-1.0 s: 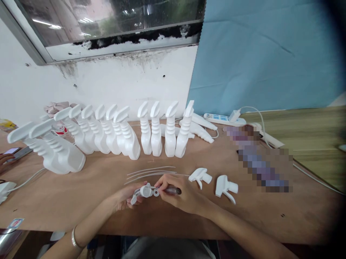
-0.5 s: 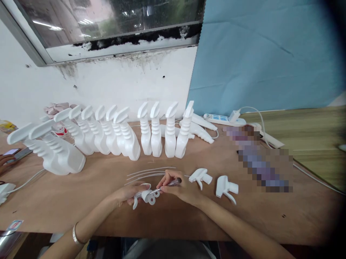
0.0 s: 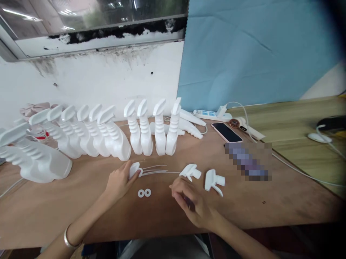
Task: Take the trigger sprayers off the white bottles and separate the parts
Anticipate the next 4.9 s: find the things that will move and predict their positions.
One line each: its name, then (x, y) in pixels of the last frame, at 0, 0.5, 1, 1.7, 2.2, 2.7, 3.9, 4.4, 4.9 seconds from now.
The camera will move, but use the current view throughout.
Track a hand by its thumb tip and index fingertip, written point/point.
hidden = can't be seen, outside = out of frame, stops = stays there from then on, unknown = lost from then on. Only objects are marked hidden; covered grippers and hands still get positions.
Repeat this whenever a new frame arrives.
clear-handled screwdriver: (187, 200) (213, 214) (172, 199) (170, 182) (162, 182) hidden (177, 177) stops
white trigger sprayer: (135, 170) (170, 162) (197, 153) (183, 161) stops
white trigger sprayer: (15, 135) (15, 135) (15, 135) (15, 135) (14, 136) (140, 194) (251, 160) (274, 156) (226, 152)
white plastic bottle: (50, 162) (50, 162) (50, 162) (50, 162) (50, 161) (121, 194) hidden hidden (139, 174)
thin translucent dip tube: hidden hidden hidden hidden hidden hidden (197, 178) (224, 171) (212, 165)
white ring washer: (168, 191) (183, 190) hidden hidden hidden hidden hidden hidden hidden
left hand: (138, 170)/(134, 170) (174, 164)/(173, 158) (199, 157)/(196, 152) (67, 168)/(57, 164) (54, 152)/(36, 153) (125, 203)/(129, 189) unknown
right hand: (176, 193)/(174, 200) (189, 213)/(180, 198) (158, 202)/(155, 198) (177, 183)/(166, 176) (161, 185)/(157, 179) unknown

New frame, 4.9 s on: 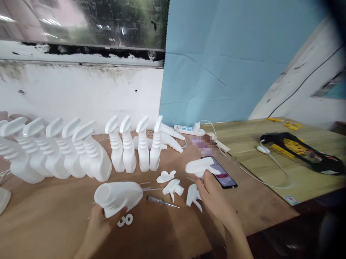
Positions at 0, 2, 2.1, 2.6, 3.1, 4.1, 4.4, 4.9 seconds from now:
clear-handled screwdriver: (161, 201) (161, 201) (161, 201) hidden hidden (145, 213) (130, 228) (133, 223)
white trigger sprayer: (201, 168) (194, 130) (194, 129) (117, 220) outside (105, 222) (113, 221) (116, 219)
thin translucent dip tube: (191, 180) hidden hidden (167, 197) (113, 203) (123, 195) stops
white ring washer: hidden hidden hidden hidden outside (115, 223) (120, 224) (125, 219)
left hand: (124, 202)/(119, 199) (155, 181)/(161, 171) (155, 182)/(161, 171) (128, 227)/(128, 225) outside (103, 213)/(103, 235) (111, 214)/(107, 241) (114, 212)/(116, 235)

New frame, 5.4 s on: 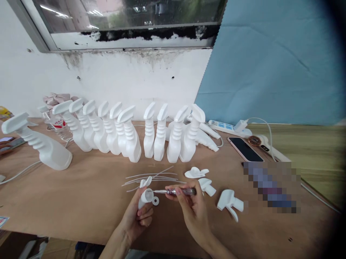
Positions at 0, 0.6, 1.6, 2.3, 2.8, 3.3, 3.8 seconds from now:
clear-handled screwdriver: (175, 191) (179, 193) (197, 229) (199, 224) (191, 210) (181, 201) (181, 201)
white trigger sprayer: (146, 194) (148, 195) (173, 171) (186, 171) (193, 171) stops
white trigger sprayer: (16, 124) (16, 124) (16, 124) (16, 124) (16, 124) (17, 123) (196, 219)
white plastic bottle: (51, 153) (51, 153) (51, 153) (51, 153) (51, 153) (48, 149) (135, 191)
left hand: (147, 187)/(141, 206) (153, 188)/(146, 205) (183, 175)/(179, 174) (228, 169)/(222, 166) (70, 147)/(46, 142) (57, 150)/(43, 152) (123, 200)/(124, 184)
right hand: (178, 188)/(182, 190) (184, 190)/(187, 191) (202, 209)/(201, 218) (193, 200)/(200, 211) (188, 189)/(193, 196) (183, 188)/(186, 185) (170, 222)/(172, 189)

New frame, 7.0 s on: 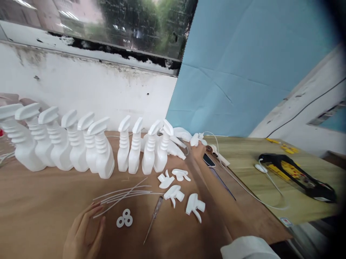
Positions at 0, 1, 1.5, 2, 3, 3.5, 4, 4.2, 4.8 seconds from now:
clear-handled screwdriver: (155, 214) (155, 214) (155, 214) (153, 225) (144, 237) (144, 237) (150, 220) (149, 219) (148, 212)
white trigger sprayer: (197, 140) (96, 258) outside (94, 237) (117, 231) (119, 236) (116, 233) (115, 235) (113, 205)
thin translucent dip tube: hidden (119, 240) (100, 213) (119, 201) stops
white ring washer: hidden hidden hidden (102, 227) (124, 223) (126, 229) (123, 226) (119, 225) (120, 221)
left hand: (104, 219)/(102, 209) outside/(105, 242) outside/(31, 254) (99, 216)/(108, 218) (115, 215)/(119, 224) (119, 216)/(121, 228) (119, 211)/(120, 224) (119, 210)/(120, 226) (121, 204)/(116, 205)
right hand: (192, 142)/(194, 141) (132, 229)/(130, 236) (110, 207)/(106, 204) (159, 215)/(156, 217) (151, 238)/(149, 247) (147, 236)/(150, 250) (146, 223)/(155, 223) (145, 221)/(154, 220) (145, 216)/(151, 214)

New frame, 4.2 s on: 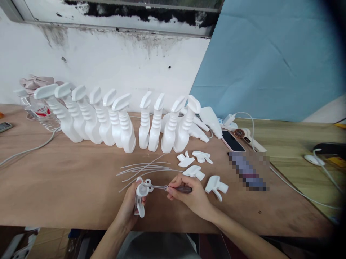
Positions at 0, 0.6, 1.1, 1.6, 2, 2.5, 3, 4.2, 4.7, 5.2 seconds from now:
white trigger sprayer: (141, 195) (138, 173) (150, 182) (198, 177) (216, 167) stops
white trigger sprayer: (194, 104) (194, 104) (194, 104) (194, 104) (194, 104) (197, 104) (300, 148) (330, 176) (305, 180) (285, 183)
white plastic bottle: (182, 135) (182, 135) (182, 135) (182, 135) (182, 135) (183, 133) (205, 190) (148, 204) (122, 211) (147, 202)
thin translucent dip tube: hidden hidden hidden hidden hidden hidden hidden (231, 182) (233, 191) (235, 200)
left hand: (143, 178)/(144, 190) (144, 173)/(140, 174) (153, 168)/(156, 179) (170, 186)/(173, 182) (139, 169)/(137, 166) (146, 181)/(147, 178) (163, 193)/(176, 195) (136, 197)/(137, 210) (111, 192)/(117, 179) (122, 190)/(130, 178)
right hand: (168, 189)/(176, 190) (166, 186)/(172, 185) (177, 189)/(175, 189) (202, 173)/(201, 170) (216, 156)/(219, 156) (191, 112)/(193, 112) (287, 146)/(274, 155) (334, 187)/(315, 192) unknown

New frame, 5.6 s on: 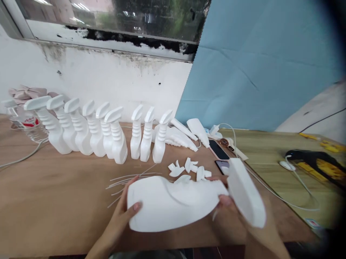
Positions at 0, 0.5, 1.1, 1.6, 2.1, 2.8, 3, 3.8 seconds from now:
clear-handled screwdriver: (167, 201) (167, 201) (167, 201) (167, 201) (170, 198) (175, 195) (188, 199) (157, 218)
white trigger sprayer: (243, 191) (217, 122) (192, 144) (133, 207) (132, 203) (129, 198) (133, 198) (137, 201)
white plastic bottle: (173, 203) (188, 124) (179, 132) stops
thin translucent dip tube: (215, 214) (211, 152) (199, 172) (178, 209) (137, 180) (149, 184) stops
left hand: (136, 198)/(134, 178) (136, 202)/(140, 196) (146, 196)/(144, 180) (146, 216)/(143, 210) unknown
right hand: (218, 193)/(219, 179) (208, 123)/(208, 124) (194, 156)/(194, 151) (156, 211)/(157, 216) (124, 186)/(123, 185) (180, 199)/(181, 198) (198, 201)/(200, 197) (163, 226)/(161, 242)

